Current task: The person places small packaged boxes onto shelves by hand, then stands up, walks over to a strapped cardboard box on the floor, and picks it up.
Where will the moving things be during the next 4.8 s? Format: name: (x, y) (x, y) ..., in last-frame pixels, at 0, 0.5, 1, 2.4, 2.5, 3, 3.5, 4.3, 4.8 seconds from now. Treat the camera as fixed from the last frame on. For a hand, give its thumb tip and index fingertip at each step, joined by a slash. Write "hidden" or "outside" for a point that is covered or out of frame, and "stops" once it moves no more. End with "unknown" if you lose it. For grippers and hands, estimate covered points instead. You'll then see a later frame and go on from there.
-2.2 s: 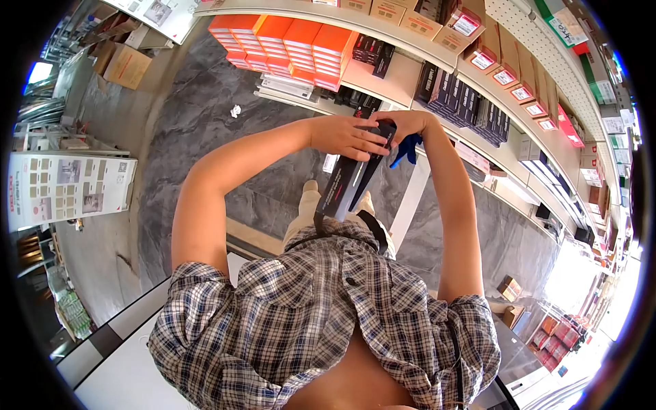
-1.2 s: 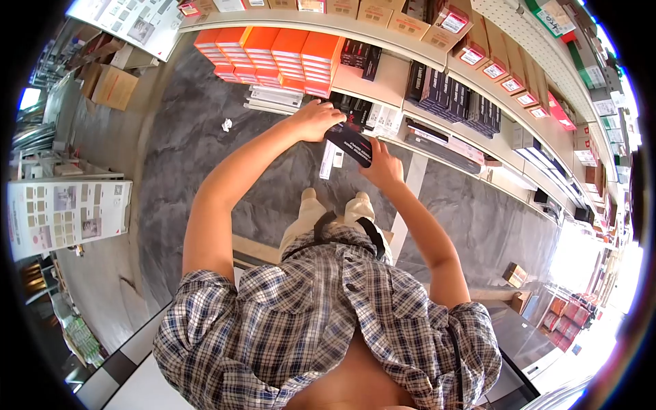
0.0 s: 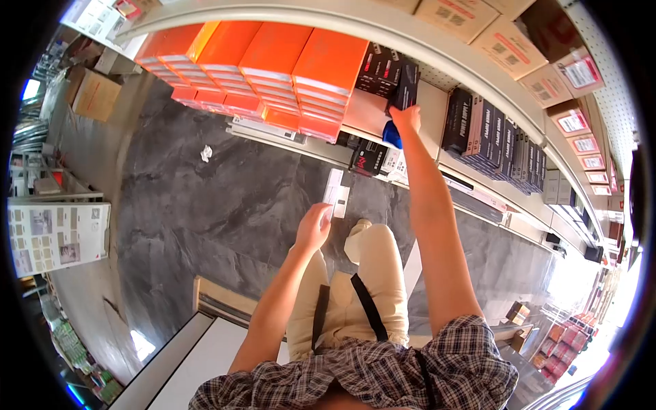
blue cloth: (393, 134) (390, 141) (412, 116) (365, 258) (365, 264) (346, 254) (336, 224) hidden hidden
long white box: (332, 189) (332, 189) (332, 189) (332, 189) (332, 189) (332, 189) (330, 191) (302, 195) (298, 193)
left hand: (326, 216)/(330, 206) (310, 220)/(315, 211) (322, 218)/(328, 211) (305, 246)/(310, 240) (316, 251)/(320, 244) (323, 236)/(316, 220) (333, 209)/(323, 196) (310, 209)/(293, 204) (307, 206)/(291, 202)
right hand: (389, 107)/(414, 109) (384, 110)/(411, 117) (409, 86)/(413, 83) (366, 247)/(366, 235) (366, 254)/(366, 240) (345, 239)/(345, 234) (336, 211)/(338, 208) (315, 217)/(332, 213) (316, 221)/(328, 205)

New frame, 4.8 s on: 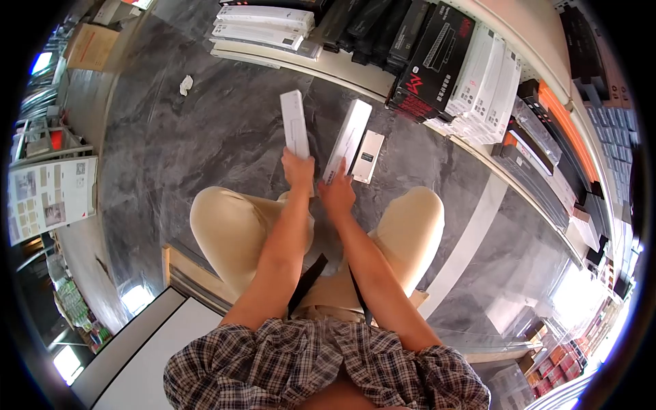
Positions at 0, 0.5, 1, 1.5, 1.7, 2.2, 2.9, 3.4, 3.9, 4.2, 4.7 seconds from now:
blue cloth: hidden hidden (563, 298) (544, 94) (541, 118) (544, 126) (541, 115) (388, 177) (363, 191) stops
long white box: (295, 131) (359, 99) (446, 72) (486, 22) (500, 15) (561, 18) outside (530, 22) stops
long white box: (346, 141) (432, 127) (583, 188) (539, 9) (545, 7) (559, 63) (545, 50) stops
long black power supply box: hidden (350, 165) (350, 165) (350, 165) (350, 165) (350, 165) (350, 165) (350, 165) (350, 145) stops
left hand: (311, 158)/(286, 149) (354, 139)/(317, 89) (456, 130)/(449, 21) (513, 93)/outside (528, 69)/outside unknown
right hand: (323, 183)/(347, 159) (403, 215)/(436, 164) (541, 295)/(585, 236) (530, 30)/(545, 25) (524, 49)/(541, 23) (541, 65)/(558, 35) (538, 54)/(554, 25) (403, 144)/(412, 137) (357, 164)/(386, 159) (361, 163)/(385, 156) (360, 157)/(387, 154)

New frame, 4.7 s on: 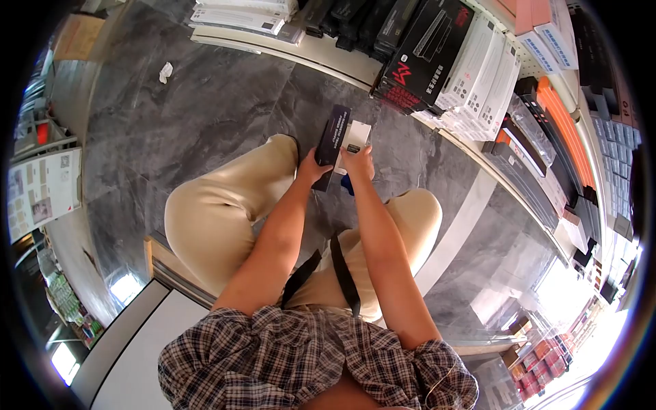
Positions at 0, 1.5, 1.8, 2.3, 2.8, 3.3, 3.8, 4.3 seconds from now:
blue cloth: (347, 184) hidden hidden (579, 229) (582, 139) (550, 94) (567, 86) (580, 123)
long black power supply box: (332, 137) (330, 131) (356, 170) hidden hidden hidden hidden hidden
left hand: (332, 166)/(315, 142) (283, 156)/(269, 142) (254, 175)/(266, 132) (357, 84)/(405, 81) (376, 117)/(391, 96) (390, 135)/(402, 106) (385, 138)/(398, 108) (388, 145)/(396, 114)
right hand: (341, 149)/(370, 147) (442, 148)/(435, 99) (476, 204)/(509, 153) unknown

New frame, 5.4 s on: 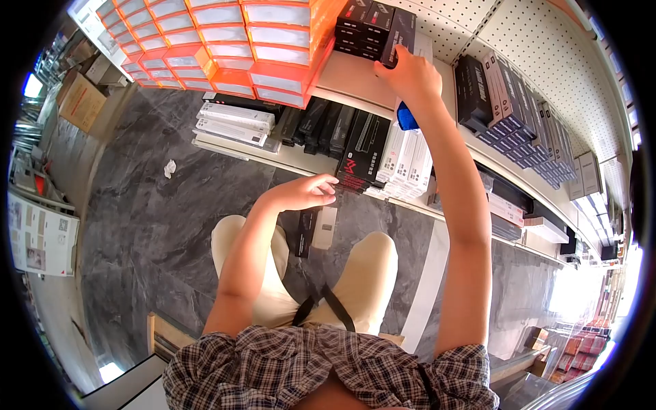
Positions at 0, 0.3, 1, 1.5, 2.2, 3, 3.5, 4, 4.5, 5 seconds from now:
blue cloth: (407, 117) (426, 133) (349, 225) (323, 255) (325, 255) (392, 106) (473, 250) (445, 313) (465, 238) (441, 149)
long black power supply box: (399, 38) (398, 53) (398, 53) hidden hidden (400, 36) (500, 116) (475, 203) (472, 135) (438, 87)
bundle of black boxes: (305, 234) (305, 234) (305, 234) (306, 225) (304, 224) (295, 203) (379, 51) (405, 37) (408, 35) (392, 58)
left hand: (333, 198)/(335, 184) (330, 198)/(328, 182) (326, 201)/(316, 188) (310, 242)/(300, 226) (309, 245)/(293, 225) (304, 240)/(279, 206) (394, 115)/(365, 37) (417, 56)/(406, 26) (422, 47)/(419, 22) (392, 79)/(395, 63)
right hand: (374, 68)/(396, 52) (416, 76)/(439, 63) (358, 200)/(353, 188) (316, 234)/(338, 220) (319, 228)/(340, 223) (374, 55)/(419, 50) (503, 171)/(519, 155) (466, 267)/(485, 240) (469, 184)/(489, 166) (441, 107)/(451, 93)

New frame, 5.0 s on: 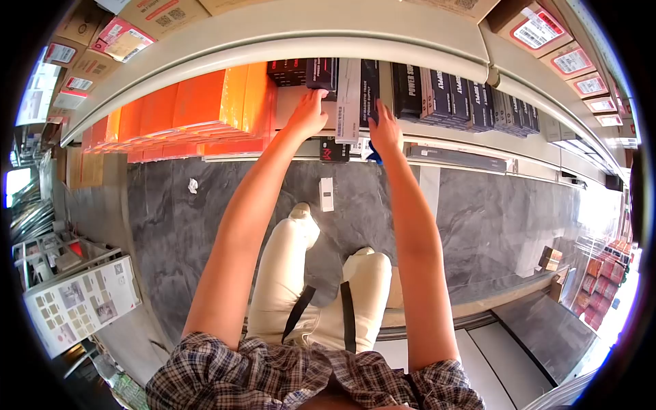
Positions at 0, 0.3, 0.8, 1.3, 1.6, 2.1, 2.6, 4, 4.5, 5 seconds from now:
blue cloth: (374, 154) (368, 208) (343, 272) (340, 258) (344, 232) (338, 210) (355, 217) (354, 222) (350, 222) (344, 224)
small white box: (327, 194) (327, 194) (327, 194) (327, 194) (327, 194) (326, 191) (344, 200) (338, 202) (338, 203) (329, 209)
small white box: hidden hidden hidden hidden hidden (324, 195) (326, 195) (312, 196) stops
left hand: (323, 111)/(323, 94) (325, 159)/(328, 155) (343, 269)/(340, 258) (291, 246)/(290, 237) (311, 213)/(305, 207) (322, 195)/(321, 192) (330, 204)/(316, 196) (321, 206)/(309, 203) stops
right hand: (370, 117)/(378, 99) (388, 182)/(385, 180) (344, 259)/(342, 255) (343, 245)/(342, 232) (338, 210)/(344, 211) (327, 198)/(332, 196) (346, 203)/(349, 202) (339, 201)/(351, 206) (332, 208)/(345, 204) (325, 207)/(337, 207)

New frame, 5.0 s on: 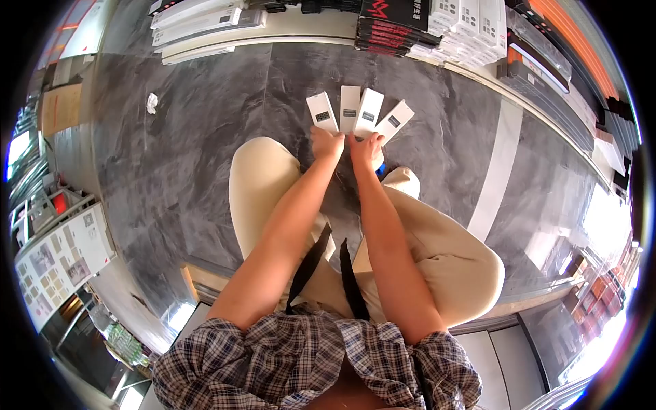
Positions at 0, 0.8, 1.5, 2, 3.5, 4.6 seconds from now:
blue cloth: (380, 168) (408, 163) (432, 159) (413, 115) (401, 170) hidden
small white box: (323, 114) (328, 116) (328, 113) (335, 110) (354, 104) hidden
small white box: (368, 114) (399, 123) (402, 122) (355, 117) (400, 115) hidden
left hand: (342, 133)/(315, 129) (346, 137)/(320, 130) (345, 133)/(323, 127) (348, 133)/(325, 121) (355, 128)/(339, 114) unknown
right hand: (350, 133)/(372, 137) (390, 132)/(411, 127) (420, 133)/(422, 120) (380, 119)/(370, 106) (372, 146)/(402, 129) unknown

